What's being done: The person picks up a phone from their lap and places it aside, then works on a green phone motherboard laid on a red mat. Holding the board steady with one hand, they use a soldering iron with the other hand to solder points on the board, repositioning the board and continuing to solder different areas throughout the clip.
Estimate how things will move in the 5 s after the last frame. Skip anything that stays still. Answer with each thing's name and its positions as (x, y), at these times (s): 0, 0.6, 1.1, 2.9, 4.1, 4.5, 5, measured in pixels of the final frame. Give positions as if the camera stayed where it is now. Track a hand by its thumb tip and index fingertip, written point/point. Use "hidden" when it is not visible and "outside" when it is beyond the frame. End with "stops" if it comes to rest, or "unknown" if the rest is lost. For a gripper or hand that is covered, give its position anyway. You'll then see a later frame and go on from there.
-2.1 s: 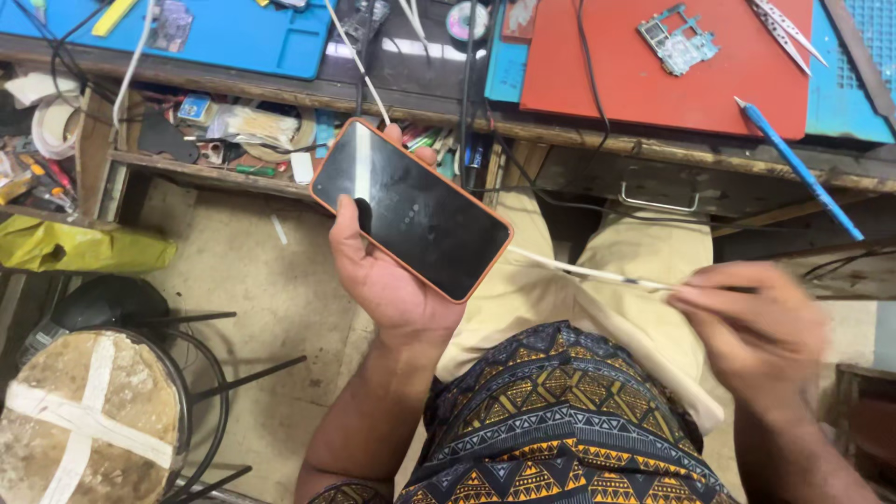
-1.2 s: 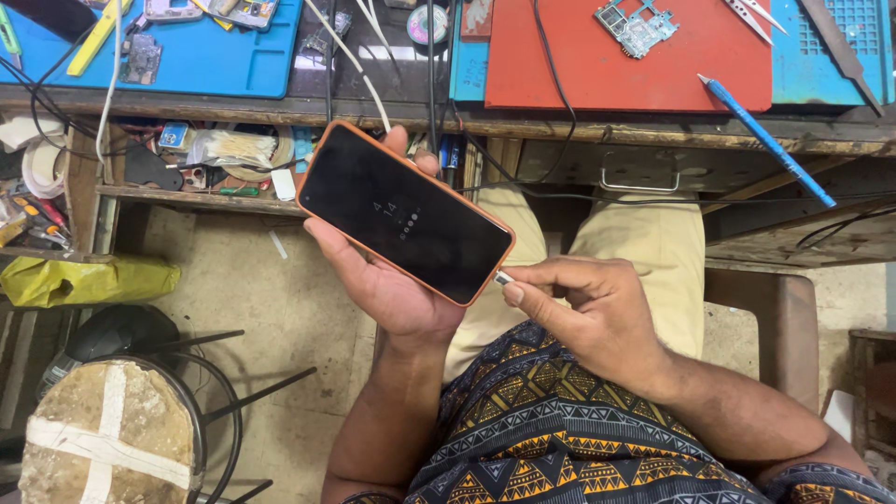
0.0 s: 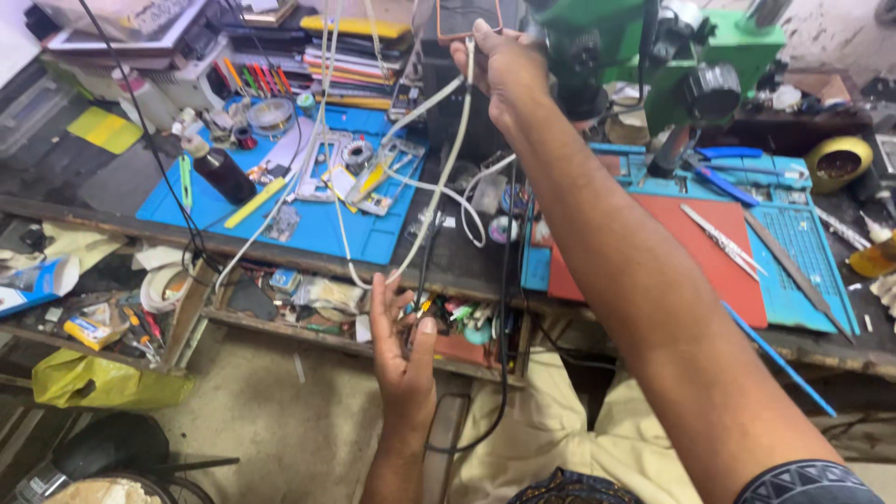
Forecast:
white charging cable: (438, 193) (501, 157) stops
orange soldering iron: hidden hidden hidden hidden (717, 292) (735, 267) (810, 291)
perforated silver tweezers: (722, 241) (722, 241) (722, 241) (722, 241) (722, 241) (722, 241) (742, 231)
left hand: (427, 325)/(377, 279) (499, 309)/(482, 283) (666, 310)/(648, 225) (666, 294)/(645, 218) (732, 448)/(743, 405) (652, 318)/(635, 290) (645, 285)/(631, 227)
right hand: outside/(467, 6) (623, 357)/(624, 347) (775, 475)/(806, 372) outside (696, 311)/(725, 298) (788, 293)/(751, 288) (854, 284)/(827, 287)

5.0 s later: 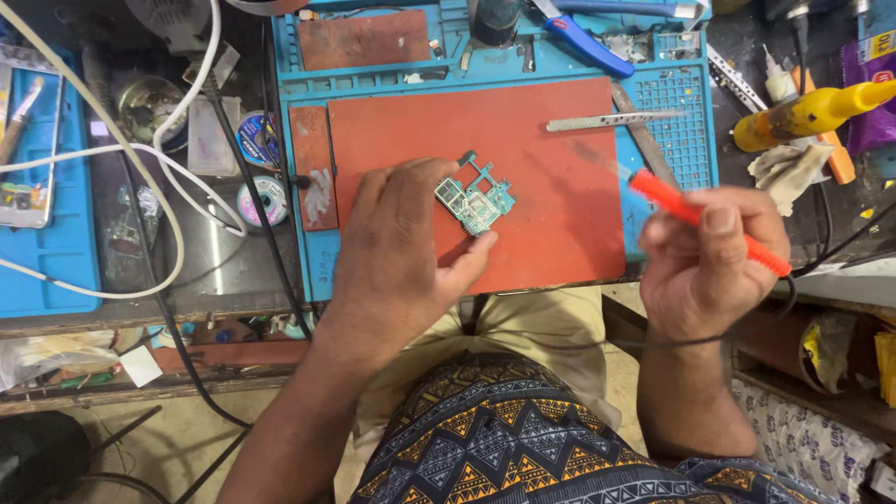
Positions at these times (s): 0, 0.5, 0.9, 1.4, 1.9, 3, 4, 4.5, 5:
orange soldering iron: (682, 210) (600, 278) (582, 290) (587, 285) (586, 280) (578, 286) (577, 287) (582, 273) (571, 287)
left hand: (486, 241)/(452, 169) (486, 244)/(441, 130) (476, 241)/(442, 132) (479, 240)/(446, 133) (479, 237)/(447, 132) (468, 236)/(445, 133) stops
right hand: (733, 205)/(702, 199) (596, 257)/(582, 235) (548, 257)/(552, 239) (549, 262)/(552, 240) (553, 255)/(557, 231) (543, 260)/(546, 238) (543, 260)/(545, 236) (545, 256)/(546, 229) (536, 261)/(539, 239)

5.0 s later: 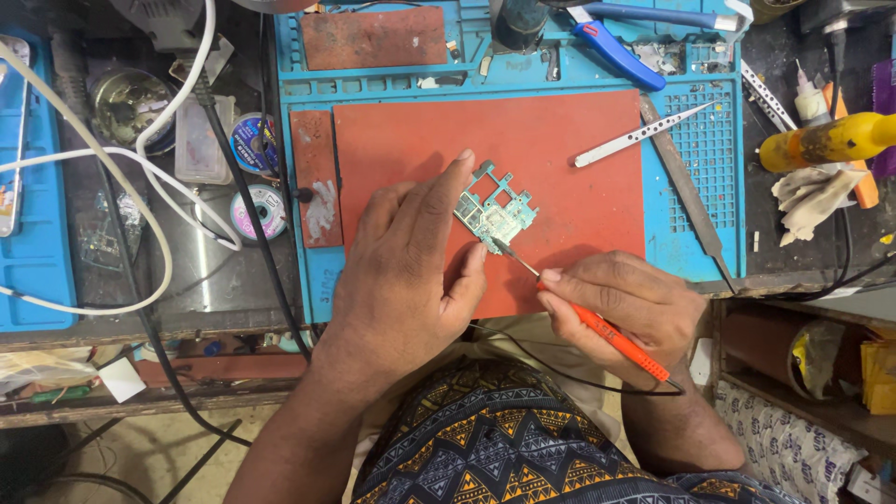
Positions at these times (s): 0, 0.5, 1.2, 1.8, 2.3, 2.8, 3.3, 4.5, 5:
orange soldering iron: (587, 315) (606, 309) (598, 308) (600, 305) (587, 314) (599, 303) (587, 313) (587, 310) (588, 304)
right hand: (550, 284)/(554, 263) (568, 282)/(576, 265) (557, 286)/(564, 270) (557, 281)/(565, 267) (555, 283)/(560, 266) (556, 280)/(561, 260) (552, 282)/(557, 263) (546, 284)/(553, 264) (548, 278)/(555, 254)

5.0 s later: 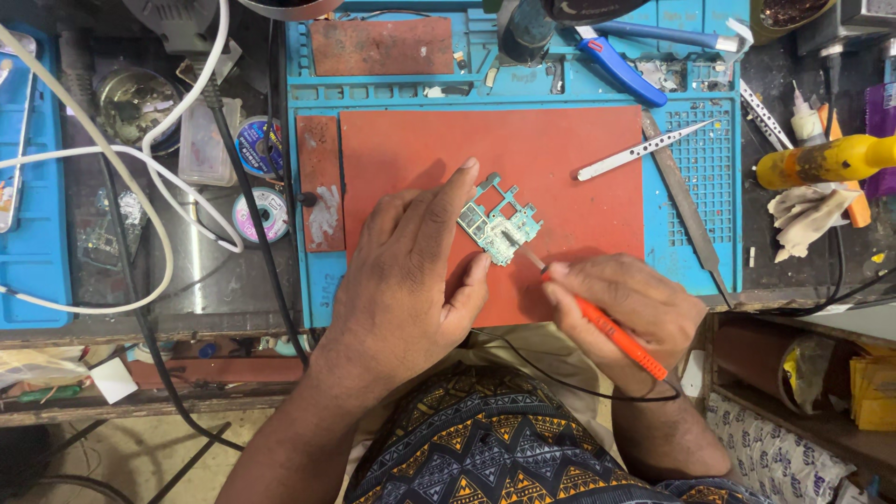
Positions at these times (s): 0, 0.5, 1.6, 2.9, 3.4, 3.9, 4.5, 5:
orange soldering iron: (589, 311) (586, 313) (585, 309) (574, 320) (583, 313) (590, 312) (608, 312) (602, 309)
green phone motherboard: (500, 220) (499, 221) (498, 222) (497, 223) (496, 224) (498, 225) (498, 234) (500, 238)
left hand: (482, 267)/(465, 161) (484, 268)/(468, 161) (483, 269)/(465, 162) (481, 271)/(464, 164) (482, 271)/(466, 166) (482, 271)/(466, 166) (489, 278)/(469, 171) (502, 287)/(467, 174)
right hand: (551, 284)/(558, 261) (546, 287)/(552, 268) (543, 287)/(550, 266) (536, 296)/(544, 274) (540, 286)/(550, 267) (546, 285)/(557, 262) (571, 288)/(581, 263) (564, 286)/(569, 267)

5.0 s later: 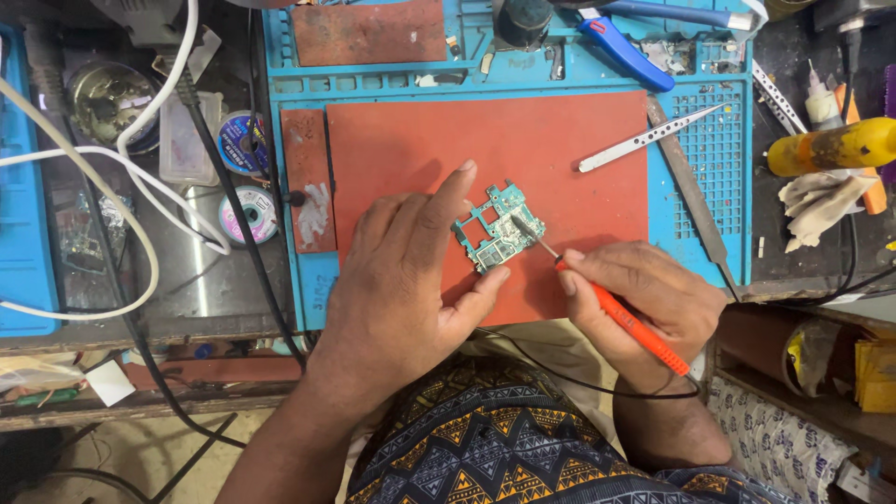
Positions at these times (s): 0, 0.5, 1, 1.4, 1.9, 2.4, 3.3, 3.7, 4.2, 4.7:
orange soldering iron: (606, 300) (596, 308) (611, 298) (604, 300) (618, 290) (620, 291) (601, 307) (600, 306) (601, 305) (663, 294)
green phone motherboard: (498, 228) (501, 229) (500, 229) (500, 228) (501, 230) (500, 231) (501, 231) (500, 231) (501, 231) (513, 261)
left hand: (501, 279)/(462, 161) (514, 292)/(466, 173) (511, 290)/(468, 172) (512, 292)/(469, 175) (512, 292)/(469, 175) (513, 293)/(470, 177) (512, 293)/(470, 177) (514, 296)/(469, 177) (513, 297)/(470, 179) (497, 317)/(506, 190)
right hand: (567, 276)/(572, 256) (559, 278)/(569, 256) (568, 268)/(574, 244) (570, 269)/(577, 246) (572, 268)/(578, 245) (574, 263)/(582, 238) (568, 276)/(575, 255) (565, 276)/(572, 253) (562, 280)/(570, 260) (666, 274)/(639, 263)

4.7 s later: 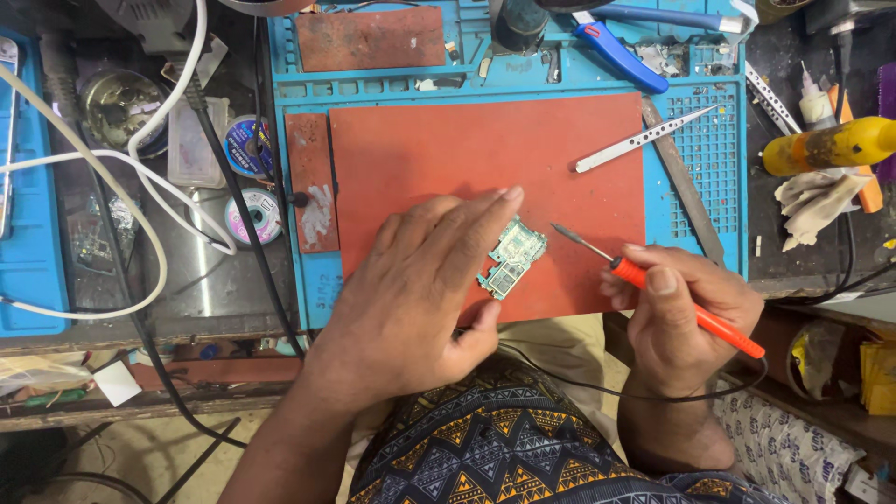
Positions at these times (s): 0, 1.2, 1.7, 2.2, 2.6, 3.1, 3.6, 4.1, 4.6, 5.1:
orange soldering iron: (661, 290) (601, 303) (601, 300) (594, 304) (593, 304) (598, 293) (591, 301) (594, 296) stops
green phone motherboard: (511, 256) (505, 226) stops
left hand: (496, 312)/(503, 186) (515, 288)/(457, 164) stops
right hand: (663, 270)/(637, 260) (559, 274)/(568, 253) (559, 275)/(569, 250) (556, 281)/(564, 254) (554, 278)/(562, 251) (556, 270)/(565, 242) (552, 277)/(556, 248) (553, 271)/(560, 241) (545, 275)/(554, 248) (551, 271)/(558, 241)

